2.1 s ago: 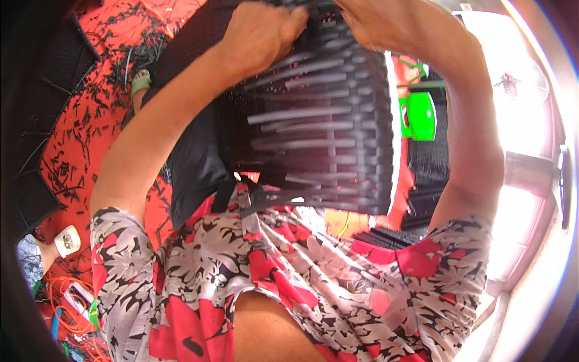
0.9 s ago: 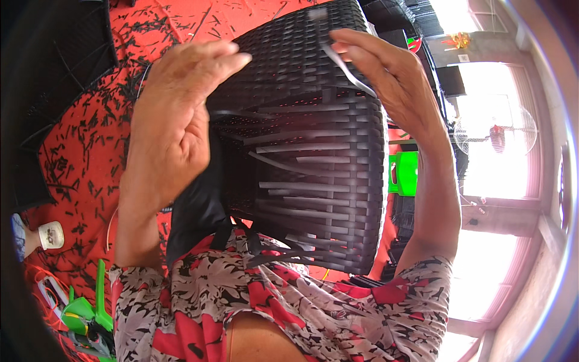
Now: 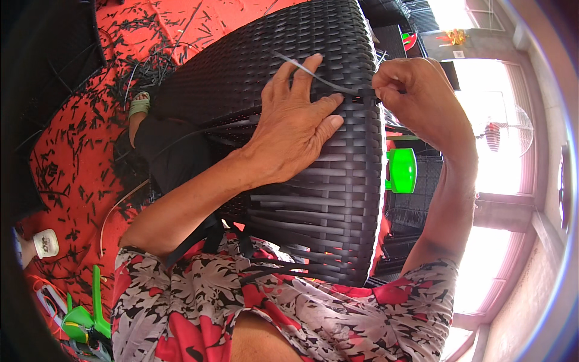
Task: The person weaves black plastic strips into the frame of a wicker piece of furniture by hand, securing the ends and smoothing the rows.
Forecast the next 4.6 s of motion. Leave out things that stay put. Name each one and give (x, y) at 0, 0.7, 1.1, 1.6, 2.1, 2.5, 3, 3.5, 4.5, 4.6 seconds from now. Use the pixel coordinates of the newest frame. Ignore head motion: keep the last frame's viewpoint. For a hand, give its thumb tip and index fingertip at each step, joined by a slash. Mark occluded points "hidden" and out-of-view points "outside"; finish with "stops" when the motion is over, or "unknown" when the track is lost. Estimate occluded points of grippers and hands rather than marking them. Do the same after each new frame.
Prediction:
black wicker furniture frame: (303, 167) (301, 155) (296, 152) (296, 154) (295, 139) (283, 137) (285, 141) (304, 140) (300, 147) (300, 147)
black plastic weaving strip: (326, 81) (328, 77) (345, 87) (346, 90) (283, 94) (281, 96) (336, 35) (334, 93) stops
left hand: (338, 119)/(336, 99) (339, 95)/(338, 92) (334, 102)/(338, 97) (335, 104)/(340, 99) (257, 96)/(256, 96) (205, 75)/(206, 66) (252, 85)/(238, 59) (313, 98)/(314, 101) (323, 106)/(327, 115) (322, 101)/(328, 109)
right hand: (392, 86)/(390, 88) (367, 86)/(369, 89) (368, 92)/(363, 81) (377, 104)/(370, 98) (385, 105)/(386, 81) (343, 77)/(341, 60) (333, 27)/(324, 7) (361, 82)/(361, 74) (362, 95)/(354, 84) (362, 95)/(354, 83)

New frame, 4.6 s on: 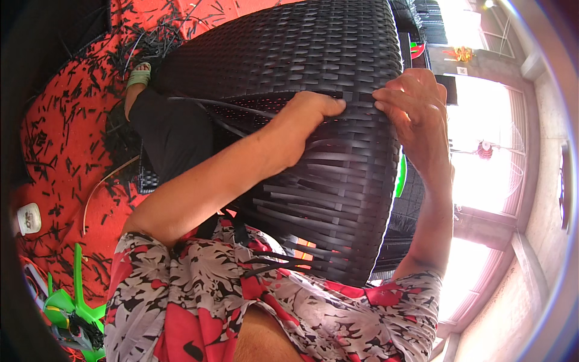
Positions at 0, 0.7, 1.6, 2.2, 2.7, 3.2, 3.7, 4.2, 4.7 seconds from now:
black wicker furniture frame: (321, 145) (340, 140) (323, 137) (321, 144) (326, 145) (337, 150) (339, 147) (339, 147) (315, 138)
black plastic weaving strip: (360, 97) (359, 107) (369, 90) (370, 108) (384, 104) (372, 116) (382, 119) (381, 121) (346, 113)
left hand: (344, 101)/(348, 110) (345, 115)/(350, 107) (341, 109)/(345, 119) (339, 119)/(345, 119) (351, 108)/(340, 128) (347, 115)/(369, 113) (353, 126)/(376, 118) (357, 127)/(380, 117) (330, 100)/(332, 107)
right hand: (386, 104)/(382, 92) (387, 115)/(382, 103) (397, 118)/(412, 80) (381, 117)/(384, 108) (407, 106)/(407, 84) (403, 126)/(406, 119) (417, 130)/(408, 115) (417, 129)/(407, 114) (378, 112)/(376, 77)

